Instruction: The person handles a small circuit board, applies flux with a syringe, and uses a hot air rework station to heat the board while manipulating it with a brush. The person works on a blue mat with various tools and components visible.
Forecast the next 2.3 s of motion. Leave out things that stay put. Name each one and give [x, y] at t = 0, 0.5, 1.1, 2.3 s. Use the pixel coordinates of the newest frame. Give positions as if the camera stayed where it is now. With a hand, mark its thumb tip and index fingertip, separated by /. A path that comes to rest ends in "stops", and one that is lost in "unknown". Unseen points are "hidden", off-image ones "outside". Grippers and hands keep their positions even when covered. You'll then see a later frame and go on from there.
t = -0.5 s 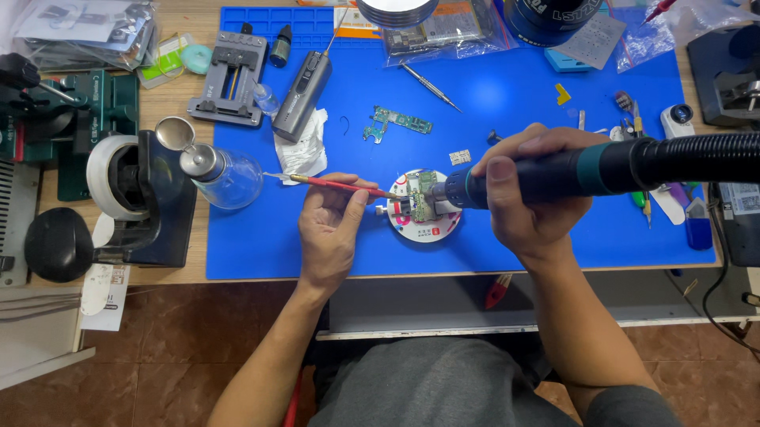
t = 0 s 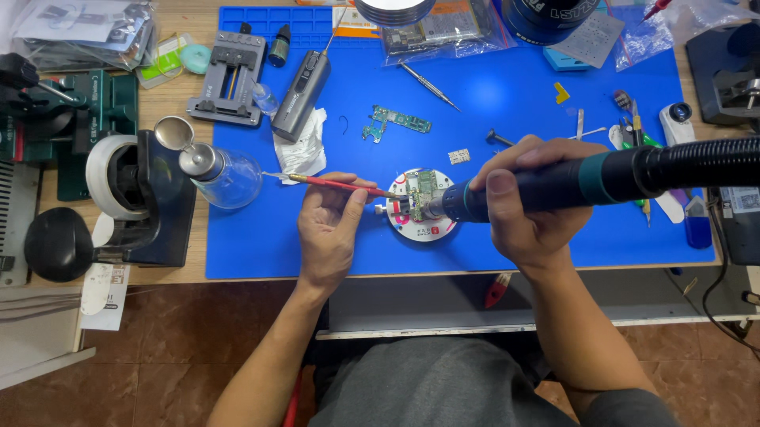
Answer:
black and teal hot air gun: [549, 187] [568, 194] [561, 183] [548, 168]
right hand: [497, 170]/[532, 162] [514, 176]/[549, 169] [508, 165]/[543, 158] [496, 150]/[534, 144]

